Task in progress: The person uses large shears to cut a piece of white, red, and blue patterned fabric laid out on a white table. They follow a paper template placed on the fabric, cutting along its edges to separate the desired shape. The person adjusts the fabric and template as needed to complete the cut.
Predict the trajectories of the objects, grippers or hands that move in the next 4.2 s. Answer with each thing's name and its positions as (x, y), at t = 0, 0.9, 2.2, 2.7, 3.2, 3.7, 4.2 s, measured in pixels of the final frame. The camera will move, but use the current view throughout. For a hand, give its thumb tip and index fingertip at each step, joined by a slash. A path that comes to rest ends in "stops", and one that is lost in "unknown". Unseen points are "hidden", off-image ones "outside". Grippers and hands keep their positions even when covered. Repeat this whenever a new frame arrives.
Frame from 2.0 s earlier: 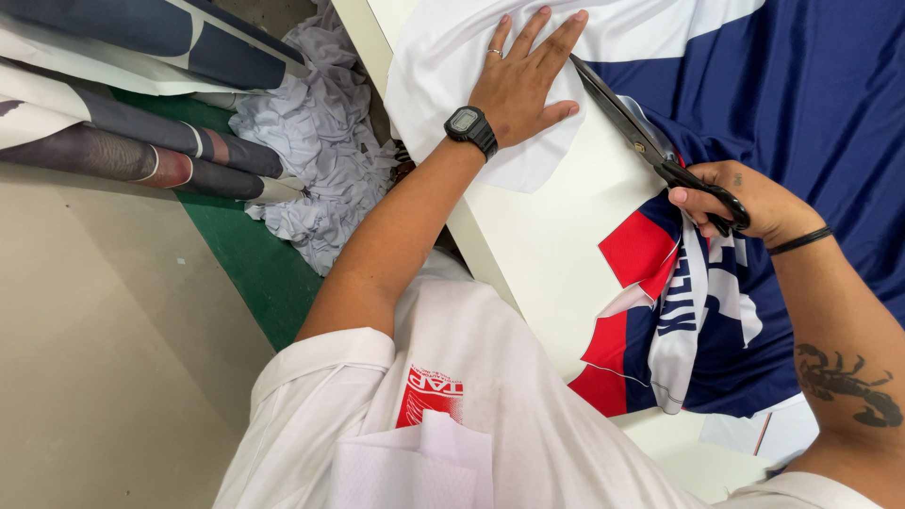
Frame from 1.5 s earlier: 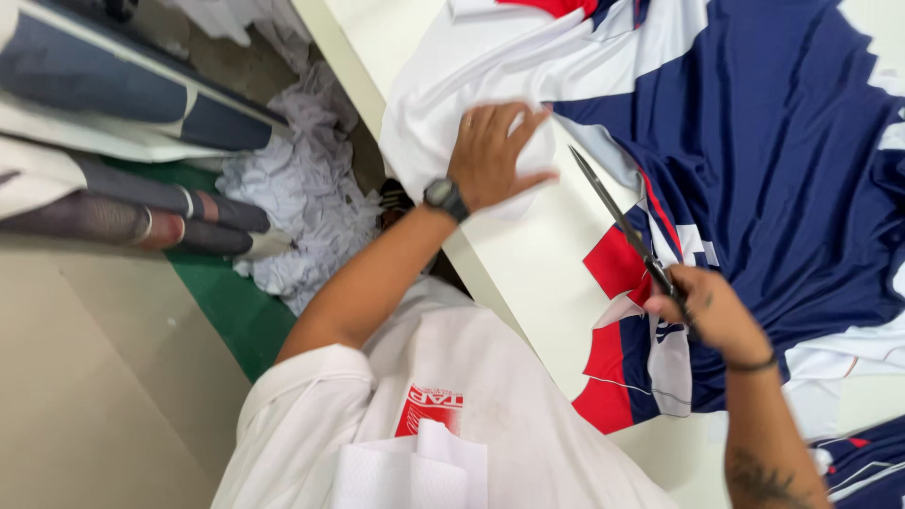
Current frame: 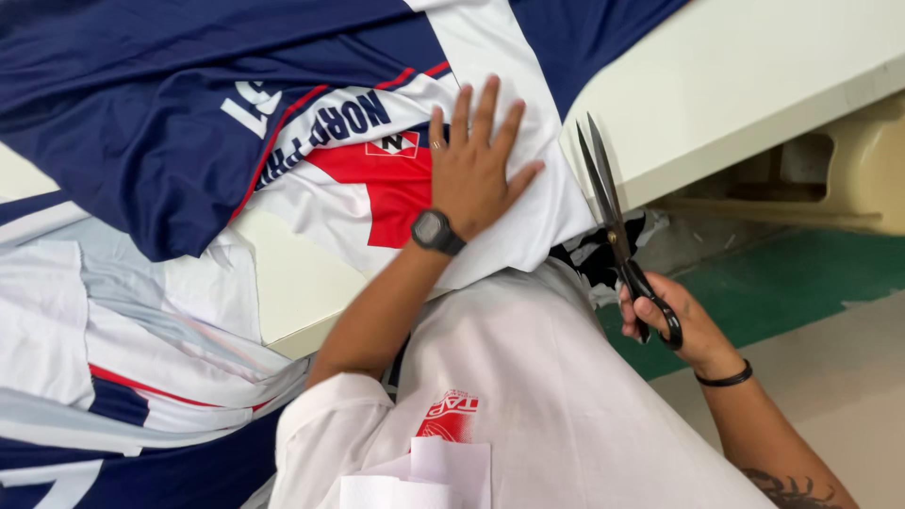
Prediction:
large black shears: (622, 247) (590, 248) (589, 207) (583, 205) (573, 182) (574, 182) (613, 214)
left hand: (535, 168)/(514, 108) (523, 174)/(493, 114) (524, 170)/(489, 110) (521, 173)/(485, 111) (520, 173)/(484, 109) (520, 173)/(483, 112) (535, 165)/(499, 99)
right hand: (637, 304)/(623, 300) (589, 291)/(595, 299) (593, 254)/(607, 265) (598, 250)/(599, 262) (593, 226)/(589, 241) (584, 225)/(600, 245) (710, 273)/(621, 279)

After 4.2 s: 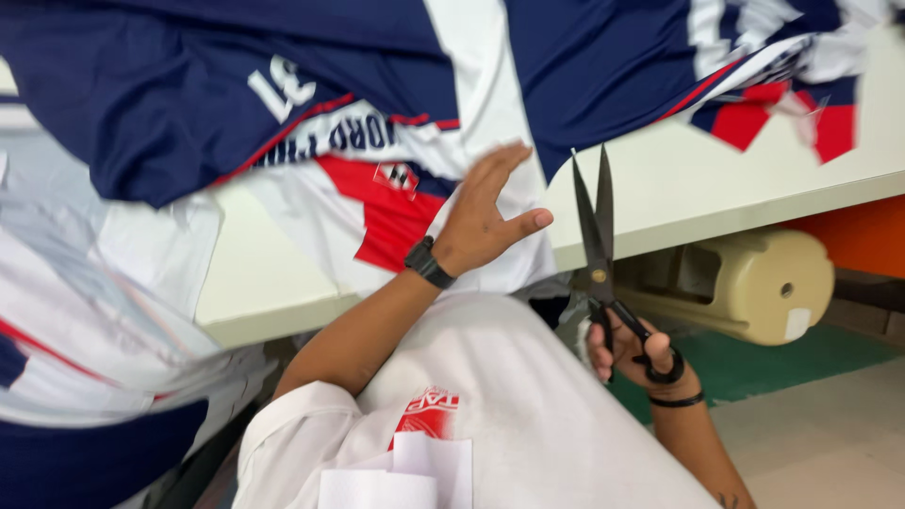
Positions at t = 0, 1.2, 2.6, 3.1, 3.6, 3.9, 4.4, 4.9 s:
large black shears: (600, 276) (624, 257) (783, 32) outside outside outside (759, 23) (674, 268)
navy jersey back panel with name and large 31: (636, 64) (636, 64) outside outside outside outside outside (649, 92)
navy, red and white jersey front panel with white margin: (290, 120) (290, 120) outside outside outside (309, 13) (316, 73) (292, 69)
left hand: (550, 218)/(530, 155) (680, 156)/(643, 168) outside unknown
right hand: (671, 342)/(592, 334) (683, 345)/(590, 305) (698, 90)/(773, 71) outside outside outside (714, 98)/(786, 62) (671, 341)/(652, 312)

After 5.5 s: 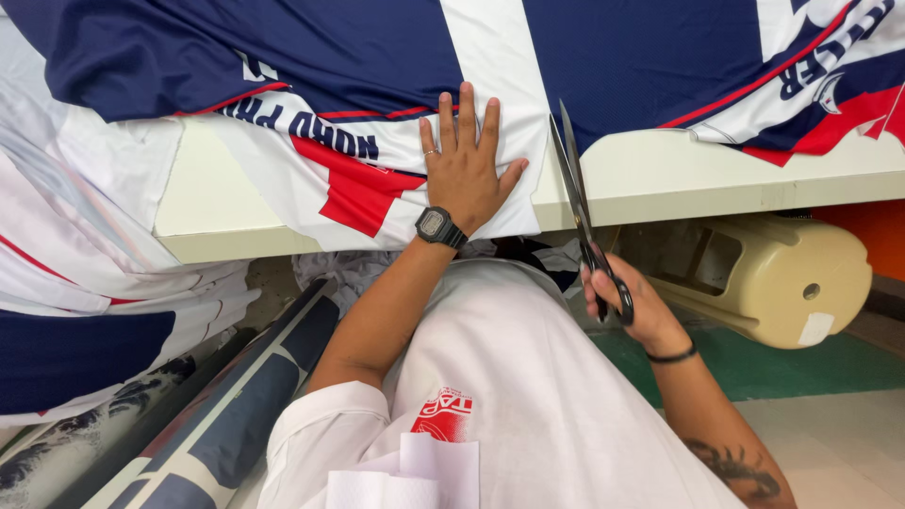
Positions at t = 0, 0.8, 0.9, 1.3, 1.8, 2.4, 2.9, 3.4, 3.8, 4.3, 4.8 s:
large black shears: (584, 223) (567, 183) (566, 184) (566, 184) (562, 190) (569, 170) (555, 136) (555, 132) (547, 110) (536, 77) (533, 80)
left hand: (523, 161)/(494, 96) (518, 159)/(484, 100) (518, 159)/(484, 101) (518, 158)/(483, 100) (517, 154)/(480, 96) (516, 157)/(481, 101) (516, 158)/(479, 101) (515, 158)/(478, 103) (514, 157)/(477, 100) (512, 155)/(474, 99) (517, 125)/(470, 79)
right hand: (595, 276)/(582, 279) (570, 225)/(572, 248) (569, 226)/(572, 248) (564, 225)/(570, 245) (572, 239)/(564, 245) (592, 212)/(575, 233) (573, 170)/(563, 198) (568, 168)/(566, 196) (564, 143)/(560, 178) (557, 100)/(551, 142) (546, 107)/(551, 144)

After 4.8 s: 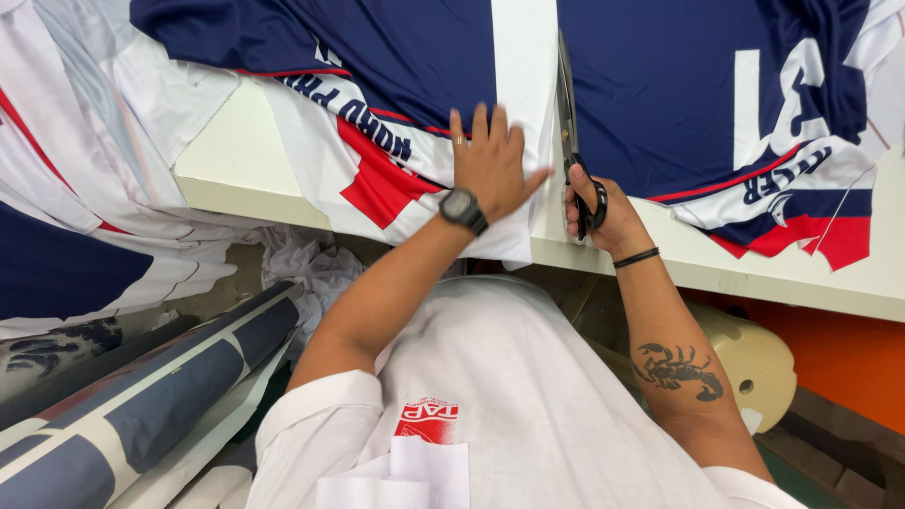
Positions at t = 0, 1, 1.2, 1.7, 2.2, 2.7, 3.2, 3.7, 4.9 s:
large black shears: (570, 139) (572, 90) (575, 62) (569, 43) (567, 4) outside outside outside (781, 306)
navy jersey back panel with name and large 31: (696, 102) (696, 102) (696, 102) (696, 102) (696, 102) (696, 102) (696, 102) (696, 102) (751, 190)
navy, red and white jersey front panel with white margin: (375, 85) (375, 85) (375, 85) (375, 85) (375, 85) (375, 85) (375, 85) (375, 85) (314, 69)
left hand: (546, 172)/(515, 121) (534, 95)/(503, 31) (534, 94)/(504, 28) (535, 91)/(503, 23) (533, 93)/(500, 25) (533, 90)/(500, 23) (533, 91)/(500, 23) (529, 91)/(495, 23) (229, 41)/(223, 35)
right hand: (576, 164)/(569, 198) (575, 112)/(572, 151) (584, 75)/(574, 124) (563, 61)/(569, 103) (575, 3)/(563, 53) outside/(565, 40) outside/(562, 14) outside (698, 324)/(732, 337)

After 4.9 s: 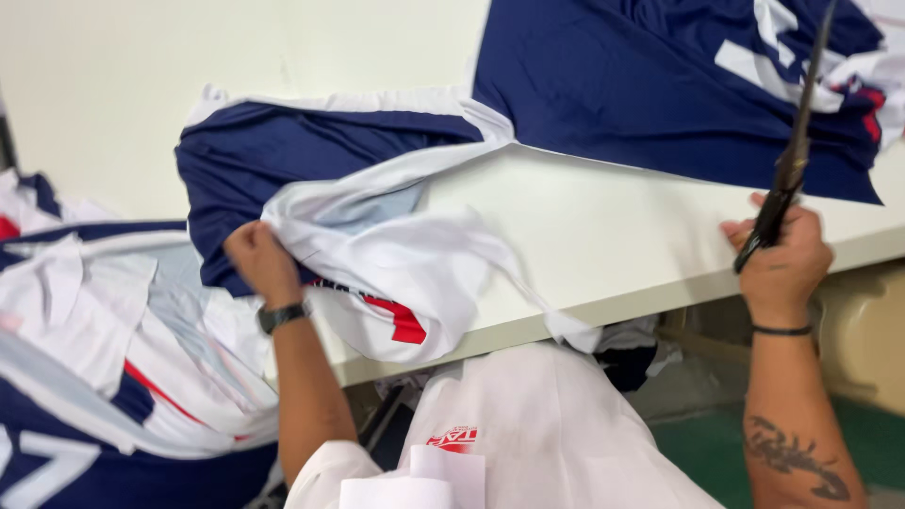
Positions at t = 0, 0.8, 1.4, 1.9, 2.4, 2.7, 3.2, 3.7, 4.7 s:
large black shears: (792, 163) (585, 277) (548, 223) (536, 196) (535, 192) (524, 178) (512, 157) (510, 158) (493, 133)
navy jersey back panel with name and large 31: (679, 92) (655, 122) stops
left hand: (263, 216)/(260, 215) (457, 179)/(421, 154) (465, 177)/(438, 140) (467, 177)/(436, 139) (466, 174)/(434, 136) stops
right hand: (730, 222)/(770, 215) (601, 324)/(595, 332) (560, 262)/(564, 279) (548, 224)/(559, 246) (542, 222)/(556, 242) (542, 203)/(548, 231) (535, 179)/(538, 207) (524, 189)/(539, 211) (508, 158)/(523, 183)

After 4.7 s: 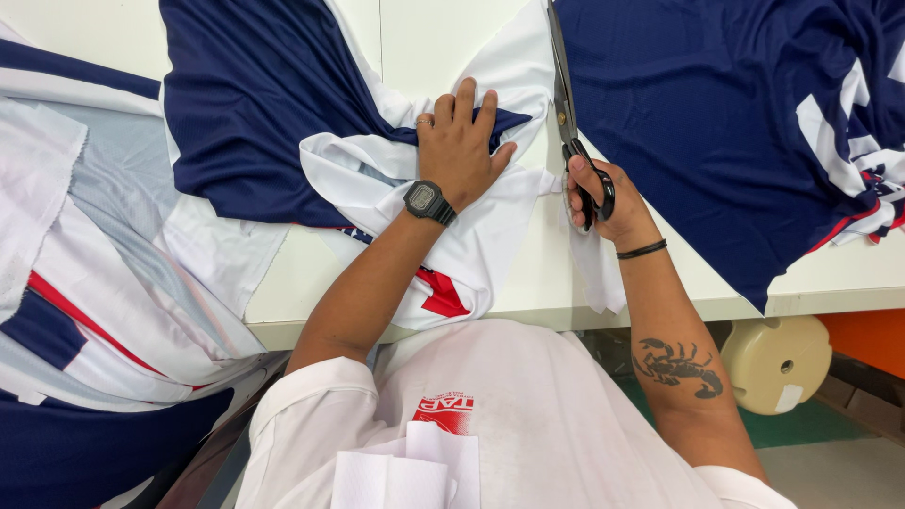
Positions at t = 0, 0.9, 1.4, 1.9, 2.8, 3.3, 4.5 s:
large black shears: (566, 120) (566, 125) (561, 110) (680, 216) (748, 202) (887, 16) (844, 166)
navy jersey back panel with name and large 31: (728, 127) (728, 127) (728, 127) (728, 127) (702, 157) outside (712, 86)
navy, red and white jersey front panel with white margin: (328, 141) (328, 141) (328, 141) (270, 111) (188, 51) stops
left hand: (509, 149)/(489, 93) (491, 151)/(471, 100) (488, 159)/(470, 111) (391, 132)/(355, 116) (618, 151)/(649, 83) outside (382, 221)/(382, 187)
right hand: (573, 157)/(573, 187) (597, 141)/(576, 179) (568, 121)/(560, 166) (652, 269)/(694, 254) (713, 253)/(778, 239) (805, 98)/(885, 80) (798, 227)/(858, 227)

